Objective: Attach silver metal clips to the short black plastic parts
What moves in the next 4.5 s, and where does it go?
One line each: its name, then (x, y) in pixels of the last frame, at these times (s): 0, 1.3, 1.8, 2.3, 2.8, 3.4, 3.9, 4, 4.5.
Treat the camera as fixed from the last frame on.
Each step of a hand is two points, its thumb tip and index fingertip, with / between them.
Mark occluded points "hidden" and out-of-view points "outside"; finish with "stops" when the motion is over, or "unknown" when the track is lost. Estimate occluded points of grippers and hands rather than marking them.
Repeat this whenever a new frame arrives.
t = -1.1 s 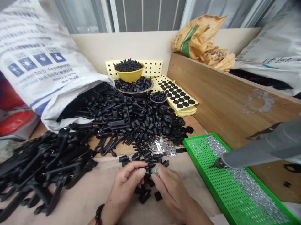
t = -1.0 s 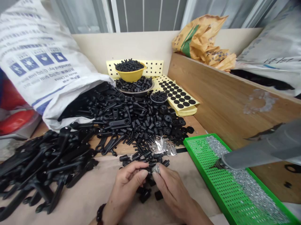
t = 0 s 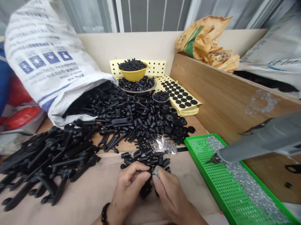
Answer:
short black plastic cylinder: (150, 173) (152, 173) (153, 175) (153, 174) (153, 174) (137, 163) hidden hidden hidden
left hand: (149, 172)/(151, 173) (151, 173)/(153, 171) (150, 179)/(157, 175) (149, 179)/(155, 174) (149, 176)/(157, 172) (137, 164)/(139, 160) (146, 160)/(151, 160) (146, 159)/(150, 159) (135, 148)/(139, 151)
right hand: (157, 177)/(152, 185) (160, 176)/(158, 184) (159, 173)/(154, 180) (162, 177)/(151, 173) (161, 175)/(156, 182) (174, 189)/(172, 191) (166, 194)/(160, 184) (166, 194)/(161, 183) (160, 160)/(163, 165)

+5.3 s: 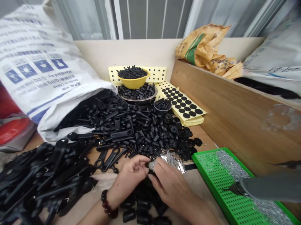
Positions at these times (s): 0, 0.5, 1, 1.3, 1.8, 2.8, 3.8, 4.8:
short black plastic cylinder: (147, 166) (143, 158) (145, 152) (149, 171) (155, 182) (159, 193) (149, 197) hidden
left hand: (148, 168)/(150, 163) (144, 158)/(145, 156) (144, 157)/(148, 148) (150, 173)/(147, 164) (155, 182)/(154, 177) (161, 195)/(158, 188) (147, 201)/(146, 196) (133, 172)/(137, 174)
right hand: (153, 174)/(153, 176) (159, 167)/(159, 174) (162, 167)/(161, 173) (167, 180)/(163, 184) (167, 184)/(164, 190) (169, 197)/(167, 209) (158, 201)/(158, 212) (160, 181)/(164, 192)

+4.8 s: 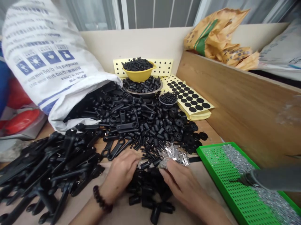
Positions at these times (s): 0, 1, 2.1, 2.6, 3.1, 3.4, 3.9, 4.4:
short black plastic cylinder: hidden hidden hidden (159, 135) (157, 149) (160, 160) (162, 169) (163, 174)
left hand: (137, 160)/(141, 163) (139, 143)/(142, 144) (143, 140)/(148, 140) (153, 142)/(157, 145) (158, 152)/(160, 150) (159, 162)/(166, 158) (161, 170)/(168, 168) (162, 175)/(169, 174)
right hand: (164, 169)/(168, 179) (165, 158)/(165, 167) (167, 157)/(168, 166) (171, 154)/(171, 163) (175, 155)/(172, 162) (171, 163)/(169, 171) (171, 174)/(168, 183) (173, 180)/(172, 191)

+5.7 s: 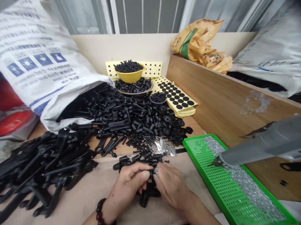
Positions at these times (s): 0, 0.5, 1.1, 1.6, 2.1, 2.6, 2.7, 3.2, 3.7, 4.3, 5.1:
short black plastic cylinder: (151, 173) (152, 175) (152, 178) (151, 179) (149, 174) (151, 178) (150, 178) (152, 177) (155, 182) (151, 176) (154, 181)
left hand: (151, 173)/(154, 173) (151, 176)/(155, 177) (150, 178)/(154, 180) (148, 182)/(155, 180) (150, 178)/(152, 171) (151, 180)/(156, 176) (151, 179)/(157, 176) (153, 177)/(154, 175) (150, 186)/(158, 184) (150, 176)/(150, 174) (150, 183)/(157, 182)
right hand: (159, 176)/(156, 184) (158, 177)/(154, 187) (158, 177)/(154, 186) (156, 174)/(154, 187) (156, 171)/(156, 181) (157, 170)/(158, 187) (157, 171)/(158, 187) (158, 178)/(157, 188) stops

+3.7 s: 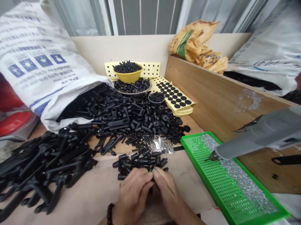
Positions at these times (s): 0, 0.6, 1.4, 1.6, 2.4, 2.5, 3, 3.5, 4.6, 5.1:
short black plastic cylinder: (152, 178) (149, 172) (152, 177) (153, 178) (152, 182) (152, 182) (152, 183) (149, 181) stops
left hand: (148, 182)/(155, 179) (148, 172)/(148, 170) (148, 179)/(155, 177) (149, 181)/(156, 180) (152, 180)/(150, 180) (151, 181)/(151, 181) (148, 185)/(156, 185) (149, 176)/(149, 183) (149, 182)/(150, 178) (148, 182)/(152, 183)
right hand: (156, 172)/(153, 184) (154, 173)/(154, 179) (155, 172)/(157, 184) (156, 174)/(156, 185) (157, 182)/(157, 192) (157, 182)/(156, 191) (155, 178)/(155, 191) (154, 178)/(156, 188) (154, 180)/(158, 192) (155, 181)/(158, 194)

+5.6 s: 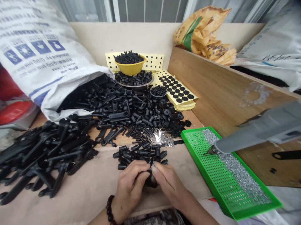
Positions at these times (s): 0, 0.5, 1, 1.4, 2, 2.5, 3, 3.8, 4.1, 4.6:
short black plastic cylinder: (149, 171) (153, 165) (154, 167) (165, 170) hidden hidden hidden hidden hidden hidden
short black plastic cylinder: hidden hidden hidden hidden hidden hidden hidden (145, 147) (146, 155) (147, 158)
left hand: (146, 172)/(151, 170) (154, 166)/(158, 166) (153, 169)/(158, 168) (163, 175)/(166, 182) (138, 140)/(140, 145) (141, 137)/(142, 141) (136, 122)/(140, 122) (145, 148)/(148, 148) (144, 155)/(146, 154) (145, 159)/(150, 157)
right hand: (153, 167)/(156, 180) (166, 157)/(170, 166) (161, 165)/(163, 174) (171, 167)/(174, 176) (157, 142)/(161, 151) (149, 137)/(150, 143) (154, 133)/(154, 140) (154, 149)/(152, 154) (156, 160)/(152, 159) (156, 159)/(152, 166)

